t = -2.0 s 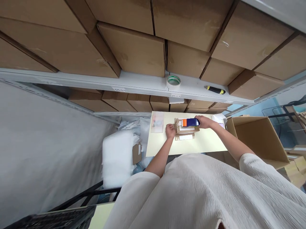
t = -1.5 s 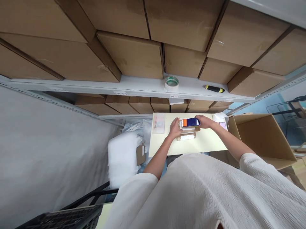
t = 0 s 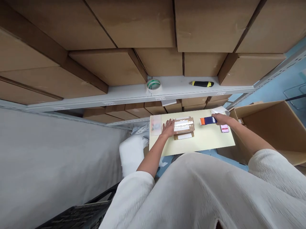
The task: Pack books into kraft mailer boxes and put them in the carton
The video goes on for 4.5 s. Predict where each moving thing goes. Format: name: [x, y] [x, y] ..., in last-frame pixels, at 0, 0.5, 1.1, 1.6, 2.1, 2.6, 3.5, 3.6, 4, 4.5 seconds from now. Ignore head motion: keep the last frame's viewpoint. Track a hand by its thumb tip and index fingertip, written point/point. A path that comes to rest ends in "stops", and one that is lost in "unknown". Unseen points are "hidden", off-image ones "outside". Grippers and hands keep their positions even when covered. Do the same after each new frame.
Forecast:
orange and blue tape dispenser: [208, 121] [201, 122] [201, 125] [206, 122] [208, 125] stops
right hand: [218, 124]/[213, 120] [206, 126]/[202, 121] [203, 131]/[202, 124] [209, 122]/[210, 123] [206, 129]/[208, 125] [189, 124]/[194, 117] [191, 128]/[193, 127] [192, 128]/[193, 128] [192, 121]/[193, 120] unknown

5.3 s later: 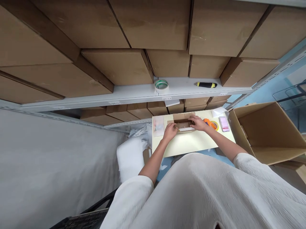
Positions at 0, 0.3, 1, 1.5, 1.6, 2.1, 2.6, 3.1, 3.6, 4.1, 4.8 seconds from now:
thin pale pink book: [159, 127] [159, 127] [159, 127] [159, 126] [159, 126] [159, 126] [171, 115] [187, 125] [187, 126] [187, 126] hidden
left hand: [176, 127]/[178, 124] [177, 135]/[178, 126] [162, 127]/[161, 124] [160, 129]/[154, 128] [160, 129]/[155, 128] [161, 128]/[156, 126] [169, 122]/[166, 119] [180, 125]/[181, 121] [168, 124]/[168, 121] [176, 138]/[177, 129] [178, 128]/[178, 123]
right hand: [191, 126]/[187, 120] [188, 134]/[186, 119] [189, 134]/[187, 118] [190, 134]/[188, 118] [190, 134]/[188, 118] [189, 134]/[187, 118] [189, 134]/[188, 118] [194, 133]/[198, 118] [198, 124]/[197, 120] [197, 117]/[197, 112] [194, 125]/[194, 122]

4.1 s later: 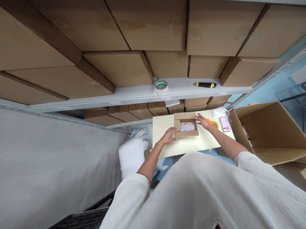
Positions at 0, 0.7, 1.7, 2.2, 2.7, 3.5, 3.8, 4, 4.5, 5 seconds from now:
orange and blue tape dispenser: [213, 125] [213, 125] [210, 125] [210, 122] [192, 121] [194, 120] [193, 121] [193, 121] [193, 121] [189, 121]
left hand: [176, 138]/[177, 129] [178, 128]/[178, 123] [177, 130]/[177, 125] [178, 129]/[178, 124] [178, 129]/[178, 124] [178, 129]/[179, 124] [178, 123]/[178, 121] [184, 120]/[181, 120] [183, 123]/[178, 120] [175, 123]/[168, 119]
right hand: [197, 117]/[197, 112] [194, 125]/[194, 122] [208, 129]/[209, 128] [210, 126]/[210, 125] [196, 123]/[193, 121] [197, 127]/[197, 121] stops

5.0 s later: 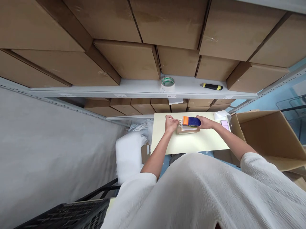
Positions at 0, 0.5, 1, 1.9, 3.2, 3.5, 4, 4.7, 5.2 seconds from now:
orange and blue tape dispenser: [192, 122] [194, 121] [193, 122] [193, 122] [212, 124] [205, 125] [202, 123] [209, 124] [207, 110]
left hand: [177, 122]/[171, 117] [170, 125]/[165, 122] [174, 126]/[169, 125] [179, 128]/[179, 119] [183, 132]/[181, 119] stops
right hand: [199, 128]/[197, 122] [202, 126]/[199, 121] [201, 126]/[198, 122] [199, 127]/[197, 121] [221, 128]/[216, 123] [212, 128]/[207, 123] [206, 126]/[204, 122] [209, 129]/[211, 125] [211, 112]/[210, 112]

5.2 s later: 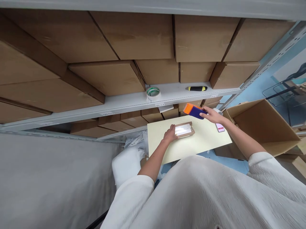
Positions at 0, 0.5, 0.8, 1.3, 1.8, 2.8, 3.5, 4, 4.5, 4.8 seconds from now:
orange and blue tape dispenser: [196, 111] [176, 94] [174, 91] stops
white label backing paper: [212, 114] [212, 114] [212, 114] [212, 114] [212, 114] [214, 112] [211, 113] [215, 112] [219, 113] [219, 114]
left hand: [179, 139]/[176, 124] [179, 139]/[176, 125] [179, 139]/[176, 125] [180, 136]/[177, 125] [196, 129]/[198, 133] [207, 126]/[206, 123] [208, 119]/[208, 119] [212, 115]/[211, 112] [208, 115]/[207, 113] [205, 115]/[203, 113]
right hand: [200, 113]/[199, 112] [179, 97]/[178, 92] [177, 95]/[176, 89] [197, 126]/[194, 121] [212, 135]/[210, 132] [206, 116]/[207, 114] [211, 113]/[210, 114] [217, 112]/[218, 112] [227, 112]/[223, 111] [228, 113]/[224, 112]

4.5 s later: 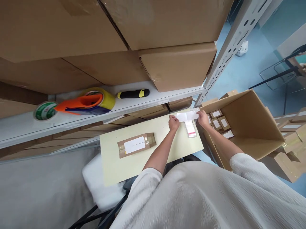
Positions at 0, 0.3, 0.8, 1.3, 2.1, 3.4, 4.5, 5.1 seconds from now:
white shipping label: [182, 116] [178, 118] [170, 119] [172, 118] [155, 131] [135, 147] stops
white label backing paper: [193, 114] [193, 115] [194, 113] [190, 115] [185, 116] stops
left hand: [176, 120]/[175, 118] [172, 121]/[169, 119] [168, 122]/[166, 119] [170, 121]/[168, 117] [150, 135]/[144, 129] [124, 149]/[120, 147] [126, 152]/[124, 149] [136, 156]/[132, 143]
right hand: [200, 115]/[196, 114] [202, 117]/[199, 114] [198, 118]/[197, 113] [194, 123]/[195, 124] [166, 129]/[166, 130] [145, 144]/[146, 137] [147, 144]/[146, 139] [138, 156]/[140, 141]

